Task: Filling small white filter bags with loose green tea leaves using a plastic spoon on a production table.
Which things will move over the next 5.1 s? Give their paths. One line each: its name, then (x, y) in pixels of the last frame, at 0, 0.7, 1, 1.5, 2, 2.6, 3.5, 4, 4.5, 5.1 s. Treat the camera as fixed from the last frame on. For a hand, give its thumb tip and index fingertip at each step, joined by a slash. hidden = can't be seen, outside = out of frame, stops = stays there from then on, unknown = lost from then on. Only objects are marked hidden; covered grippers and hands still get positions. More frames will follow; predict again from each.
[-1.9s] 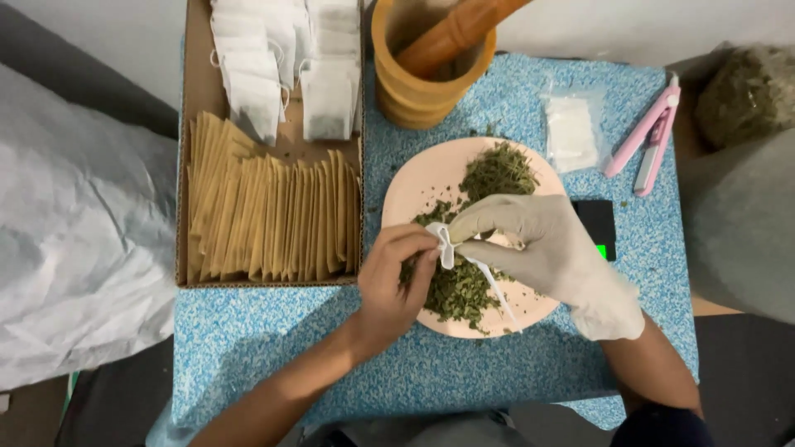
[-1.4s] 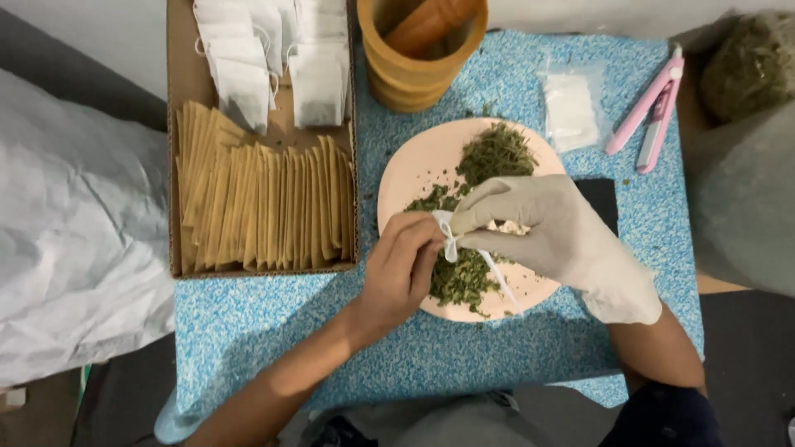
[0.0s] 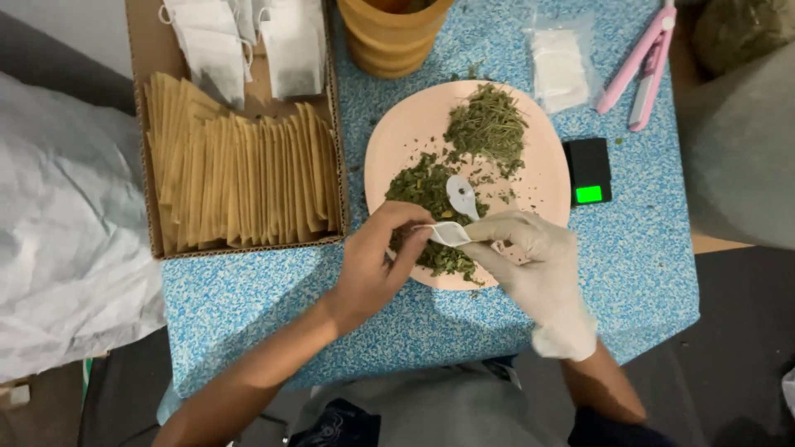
white filter bag: (450, 233) (435, 233) (435, 235) (433, 246) (430, 246) (434, 236) (431, 233) (448, 202) (440, 214) (431, 203)
white plastic spoon: (473, 215) (473, 215) (473, 215) (473, 215) (473, 215) (473, 215) (492, 183) (525, 203) (516, 166) (502, 141)
left hand: (424, 228)/(433, 216) (448, 249)/(439, 207) (447, 254)/(439, 211) (445, 265)/(443, 210) (440, 261)/(441, 213) (445, 261)/(435, 220) (439, 251)/(427, 228) (457, 229)/(438, 180) (451, 231)/(433, 201) (443, 223)/(426, 186)
right hand: (462, 244)/(466, 232) (450, 253)/(447, 235) (465, 239)/(446, 231) (461, 237)/(441, 239) (459, 243)/(445, 241) (502, 225)/(504, 214) (523, 220)/(523, 217) (542, 225)/(526, 214) (513, 188)/(523, 180) (497, 166)/(511, 162)

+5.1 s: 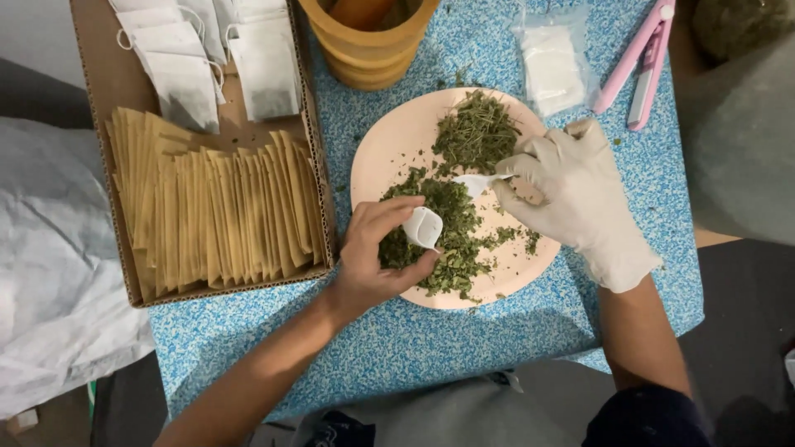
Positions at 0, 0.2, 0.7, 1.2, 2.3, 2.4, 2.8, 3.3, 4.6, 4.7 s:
white plastic spoon: (491, 180) (500, 172) (496, 173) (494, 180) (495, 187) (504, 185) (494, 237) (475, 247) (403, 274) (404, 277)
left hand: (436, 246)/(415, 211) (437, 245)/(412, 206) (436, 247)/(413, 207) (434, 246)/(411, 201) (437, 245)/(414, 199) (437, 246)/(412, 201) (439, 251)/(411, 193) (441, 254)/(418, 196) (438, 258)/(412, 208) (439, 260)/(413, 208)
right hand: (491, 180)/(505, 174) (502, 171)/(513, 170) (500, 175)/(515, 171) (500, 175)/(515, 169) (507, 175)/(516, 175) (516, 169)/(526, 170) (509, 195)/(542, 213) (500, 199)/(522, 203) (509, 203)/(515, 244) (528, 203)/(526, 258)

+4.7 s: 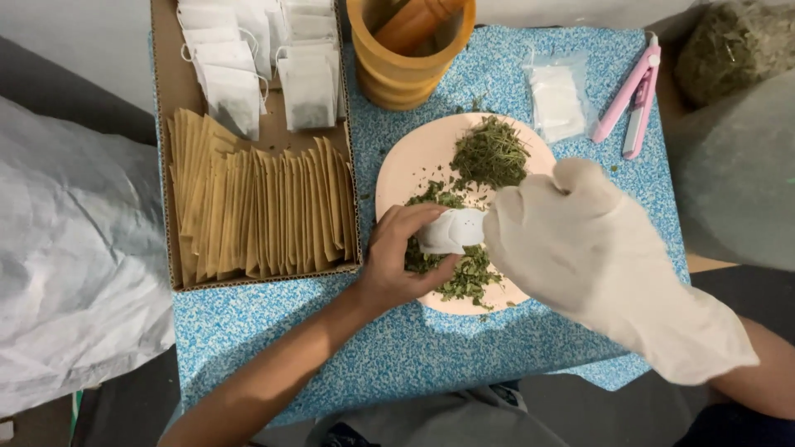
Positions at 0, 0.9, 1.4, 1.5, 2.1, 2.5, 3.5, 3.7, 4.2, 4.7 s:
white plastic spoon: (473, 226) (484, 187) (489, 201) (489, 201) (488, 201) (495, 197) (498, 209) (494, 210) (479, 213) (463, 219)
left hand: (457, 261)/(437, 211) (456, 245)/(450, 206) (455, 245)/(442, 198) (455, 245)/(441, 199) (454, 246)/(440, 203) (452, 247)/(431, 203) (454, 253)/(433, 203) (455, 255)/(432, 205) stops
right hand: (546, 204)/(544, 253) (489, 187)/(500, 179) (495, 199)/(503, 195) (495, 200)/(503, 196) (496, 200)/(502, 196) (499, 193)/(505, 190) (507, 196)/(529, 215) (501, 194)/(545, 222) (522, 189)/(527, 226) (498, 212)/(461, 182)

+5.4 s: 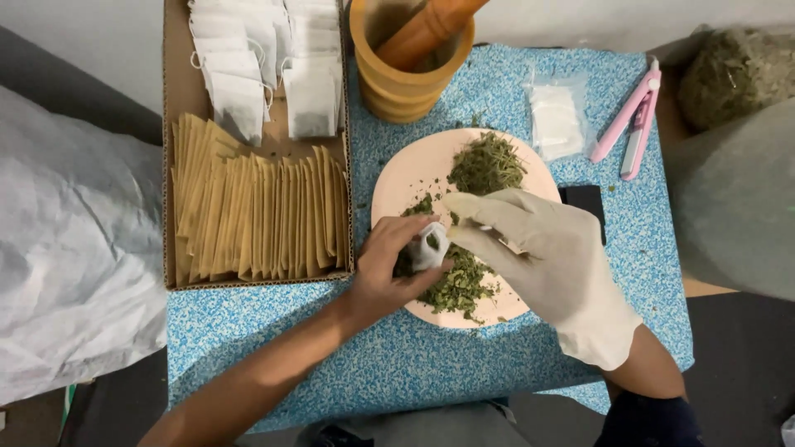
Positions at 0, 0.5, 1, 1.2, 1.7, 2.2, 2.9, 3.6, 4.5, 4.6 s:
white plastic spoon: (443, 232) (458, 242) (482, 253) (525, 220) (505, 192) (495, 214) (489, 213) (504, 205) (505, 225) (503, 229)
right hand: (454, 235)/(447, 201) (466, 222)/(463, 183) (518, 222)/(506, 208) (626, 169)/(582, 148) (557, 158)/(546, 149) (524, 167)/(513, 165) (521, 167)/(510, 167) (549, 155)/(536, 154) (586, 195)/(568, 197) (585, 203)/(562, 206)

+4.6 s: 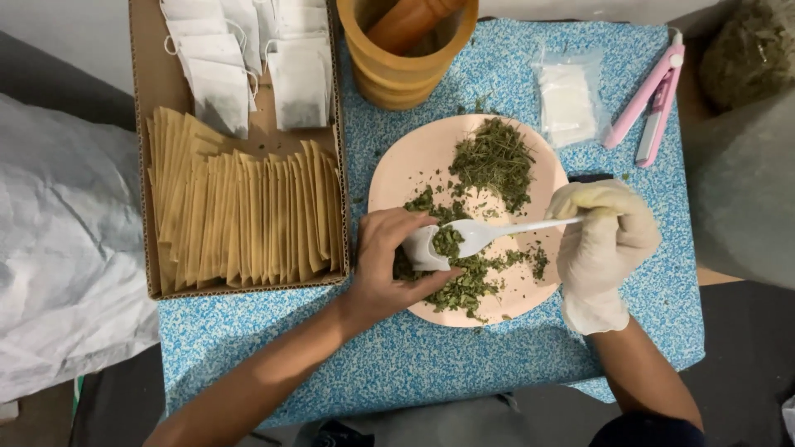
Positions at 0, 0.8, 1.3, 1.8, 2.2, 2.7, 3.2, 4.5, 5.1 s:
white plastic spoon: (508, 230) (495, 270) (503, 192) (480, 203) (481, 207) (483, 210) (479, 213) (482, 207) (516, 199)
left hand: (455, 280)/(435, 222) (456, 282)/(439, 225) (452, 269)/(421, 216) (453, 264)/(418, 210) (452, 263)/(419, 214) (451, 264)/(419, 218) (448, 263)/(419, 218) (454, 265)/(422, 219) (454, 267)/(419, 212)
right hand: (600, 204)/(574, 205) (539, 310)/(549, 318) (566, 174)/(554, 165) (529, 163)/(517, 159) (523, 169)/(514, 166) (531, 165)/(519, 165) (515, 176)/(505, 169) (530, 160)/(514, 157) (580, 152)/(565, 143)

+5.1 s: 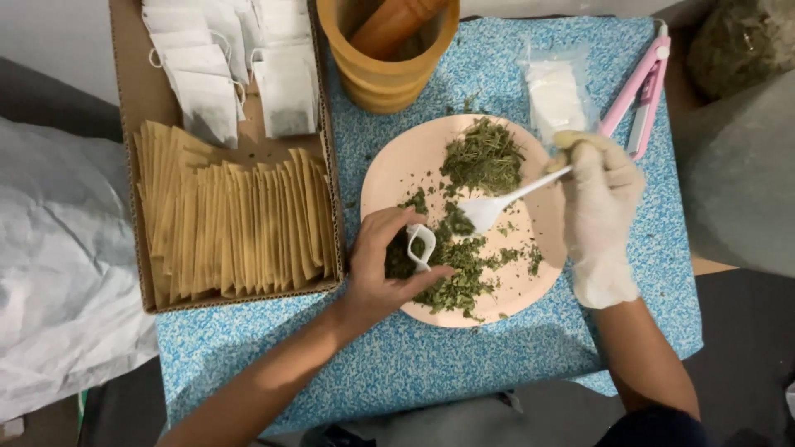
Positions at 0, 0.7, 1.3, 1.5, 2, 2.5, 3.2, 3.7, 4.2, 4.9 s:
white filter bag: (420, 245) (421, 248) (422, 250) (422, 249) (423, 249) (422, 251) (403, 260) (535, 287) (584, 161) (536, 182)
white plastic spoon: (511, 196) (498, 219) (487, 240) (481, 244) (478, 264) (485, 244) (502, 265) stops
left hand: (450, 266)/(412, 213) (450, 278)/(427, 214) (452, 280)/(424, 213) (453, 279)/(426, 216) (448, 275)/(426, 215) (448, 273)/(425, 219) (389, 249)/(395, 200) (541, 262)/(605, 177) (621, 221)/(628, 191) (547, 152)/(571, 130)
right hand: (572, 147)/(557, 138) (569, 186)/(553, 168) (529, 223)/(515, 205) (521, 240)/(510, 219) (533, 296)/(514, 252) (545, 274)/(524, 243) (524, 293)/(538, 260) (552, 276)/(533, 227) (612, 150)/(633, 164) (574, 152)/(582, 141)

